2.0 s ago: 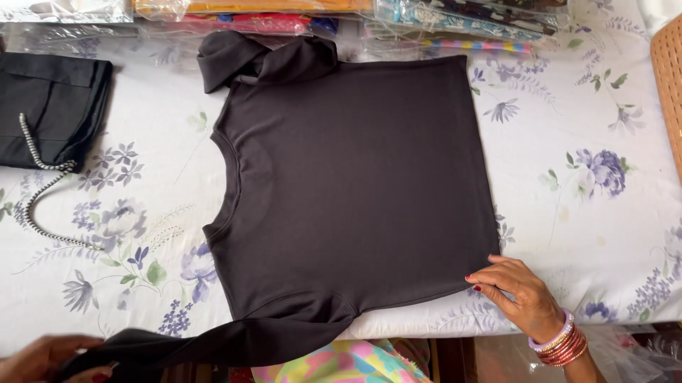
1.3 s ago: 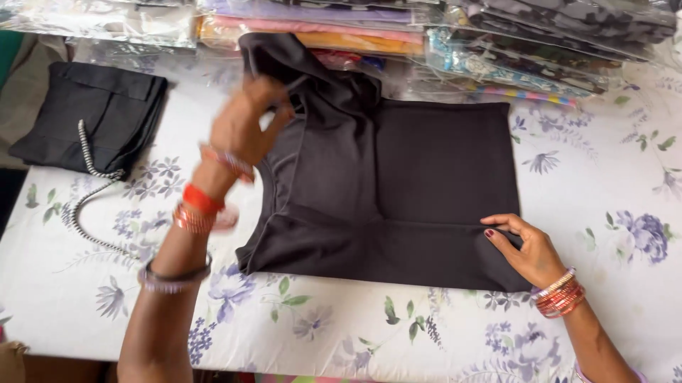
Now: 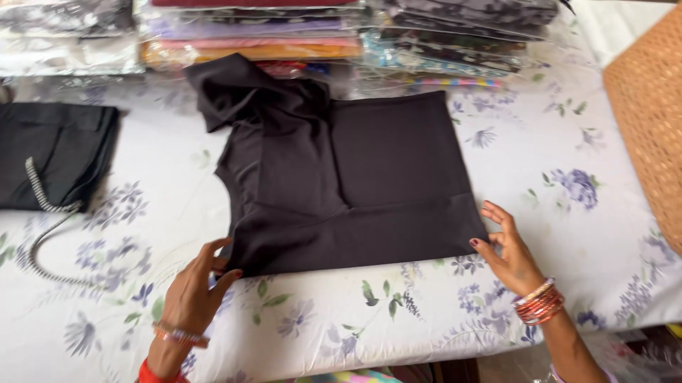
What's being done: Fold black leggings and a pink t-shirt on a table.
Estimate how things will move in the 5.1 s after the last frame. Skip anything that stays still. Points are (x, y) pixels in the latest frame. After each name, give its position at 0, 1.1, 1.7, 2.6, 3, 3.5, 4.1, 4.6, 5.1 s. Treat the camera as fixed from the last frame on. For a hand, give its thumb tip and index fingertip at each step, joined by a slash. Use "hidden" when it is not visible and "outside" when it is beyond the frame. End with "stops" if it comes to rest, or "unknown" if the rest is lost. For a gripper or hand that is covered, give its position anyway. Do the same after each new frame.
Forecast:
black long-sleeved top: (346, 181) (345, 187) (341, 191) (341, 208) (340, 216) (336, 202) (331, 212) (325, 217) (350, 210)
left hand: (239, 273)/(228, 241) (237, 276)/(221, 248) (214, 274)/(212, 263) (317, 303)/(317, 254) (288, 327)/(272, 270) (251, 298)/(225, 259) (285, 235)/(306, 237) (273, 226)/(304, 236) (266, 218)/(311, 232)
right hand: (475, 244)/(490, 204) (483, 246)/(492, 211) (489, 246)/(483, 219) (449, 243)/(448, 214) (447, 242)/(443, 220) (428, 264)/(430, 225) (202, 171)/(187, 154) (273, 96)/(264, 78) (460, 152)/(457, 142)

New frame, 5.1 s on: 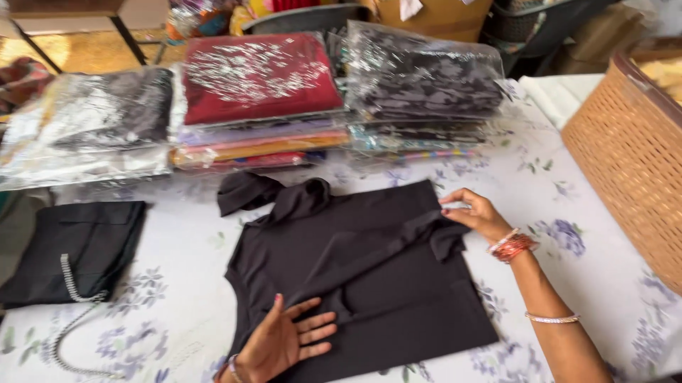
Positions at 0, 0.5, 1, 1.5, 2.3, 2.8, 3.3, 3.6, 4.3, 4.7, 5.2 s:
black long-sleeved top: (357, 277) (355, 283) (353, 280) (357, 281) (353, 279) (349, 279) (352, 280) (349, 279) (345, 284) (355, 282) (353, 282)
left hand: (281, 292)/(323, 302) (307, 295)/(306, 278) (313, 298)/(312, 283) (270, 304)/(269, 294) (285, 326)/(303, 301) (382, 353)/(377, 311) (402, 337)/(402, 331) (403, 343)/(403, 337) (388, 357)/(392, 339) (331, 338)/(339, 309) (358, 328)/(345, 283)
right hand: (448, 213)/(444, 203) (459, 205)/(452, 195) (461, 180)/(465, 179) (480, 319)/(462, 290) (507, 308)/(498, 291) (520, 302)/(531, 295) (538, 307)/(546, 299) (508, 275)/(480, 267) (423, 299)/(428, 285) (418, 337)/(413, 323) (415, 293)/(411, 281)

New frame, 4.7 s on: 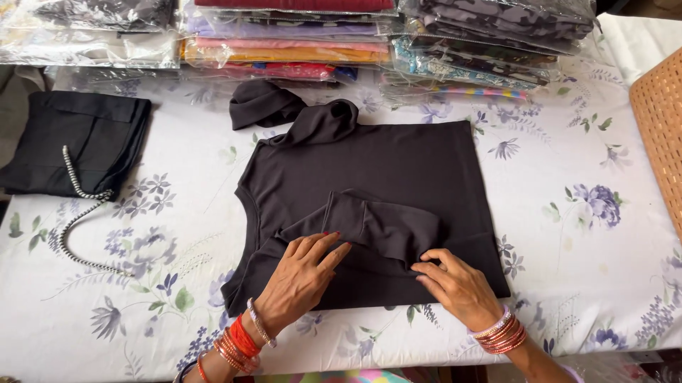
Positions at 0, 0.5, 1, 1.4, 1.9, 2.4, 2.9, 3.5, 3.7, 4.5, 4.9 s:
left hand: (332, 269)/(345, 242) (362, 263)/(356, 218) (341, 250)/(345, 238) (327, 270)/(338, 255) (326, 268)/(333, 256) (352, 266)/(345, 251) (347, 218)/(339, 207) (332, 267)/(319, 220) (277, 262)/(263, 225) (263, 263)/(270, 244) (287, 266)/(299, 228)
right hand: (420, 282)/(417, 267) (432, 239)/(430, 225) (446, 287)/(442, 273) (448, 292)/(446, 278) (465, 279)/(459, 267) (480, 253)/(476, 239) (453, 239)/(464, 216) (419, 287)/(423, 240) (418, 286)/(423, 238) (336, 209)/(339, 205) (343, 215)/(340, 189)

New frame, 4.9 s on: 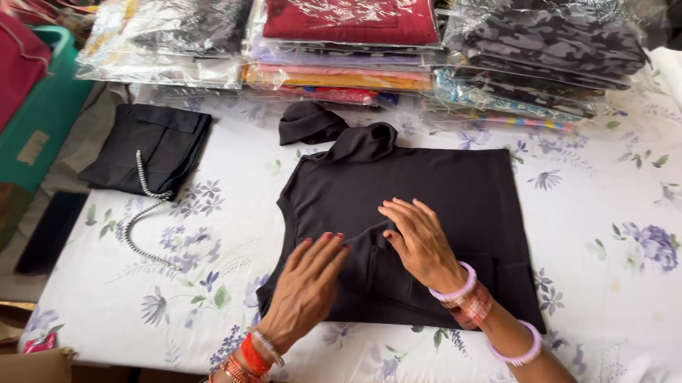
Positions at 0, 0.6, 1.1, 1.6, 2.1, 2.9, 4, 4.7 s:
black long-sleeved top: (400, 234) (403, 229) (406, 237) (404, 237) (406, 242) (401, 265) (386, 269) (393, 267)
left hand: (329, 278)/(342, 244) (375, 300)/(371, 255) (327, 178)/(315, 163) (321, 152)/(316, 139) (314, 159)/(302, 162) (269, 216)/(279, 203) (304, 195)/(292, 181) (299, 190)/(291, 181)
right hand: (386, 235)/(384, 210) (453, 308)/(448, 262) (489, 192)/(485, 168) (476, 169)/(480, 155) (496, 192)/(503, 183) (515, 258)/(493, 244) (372, 152)/(362, 134) (453, 309)/(432, 306)

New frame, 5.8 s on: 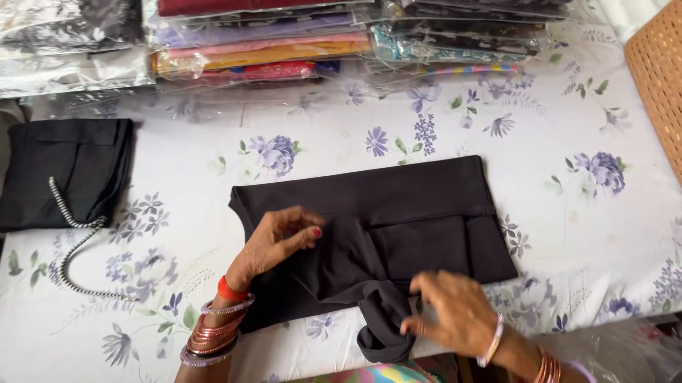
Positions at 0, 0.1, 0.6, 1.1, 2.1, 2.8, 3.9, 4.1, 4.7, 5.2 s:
black long-sleeved top: (368, 239) (367, 241) (367, 242) (362, 239) (361, 241) (359, 246) (361, 235) (358, 240) (349, 238) (348, 242)
left hand: (315, 228)/(318, 217) (324, 243)/(326, 238) (324, 248)/(325, 245) (332, 258)/(332, 249) (355, 329)/(358, 323) (363, 342)/(365, 319) (358, 367)/(362, 361) (355, 372)/(363, 361) (352, 373)/(354, 348) (308, 284)/(293, 250)
right hand: (402, 324)/(418, 287) (400, 349)/(414, 316) (504, 274)/(484, 262) (498, 256)/(496, 239) unknown

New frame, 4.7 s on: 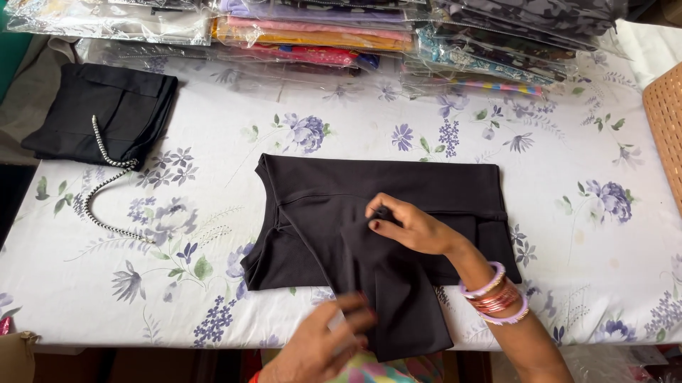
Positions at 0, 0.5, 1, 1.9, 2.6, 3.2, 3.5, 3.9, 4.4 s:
black long-sleeved top: (378, 226) (382, 226) (385, 228) (384, 232) (383, 227) (384, 229) (389, 230) stops
left hand: (366, 351)/(371, 327) (339, 259)/(332, 225) (353, 278)/(374, 274) (362, 307)/(365, 300) (383, 372)/(379, 359) outside outside/(392, 369) (412, 303)/(407, 287) (357, 264)/(348, 246)
right hand: (372, 227)/(372, 220) (396, 256)/(398, 240) (430, 360)/(417, 356) (426, 382)/(427, 370) (447, 356)/(450, 347) (447, 378)/(436, 348) (437, 361)/(435, 341) (412, 313)/(419, 270) (458, 204)/(453, 169)

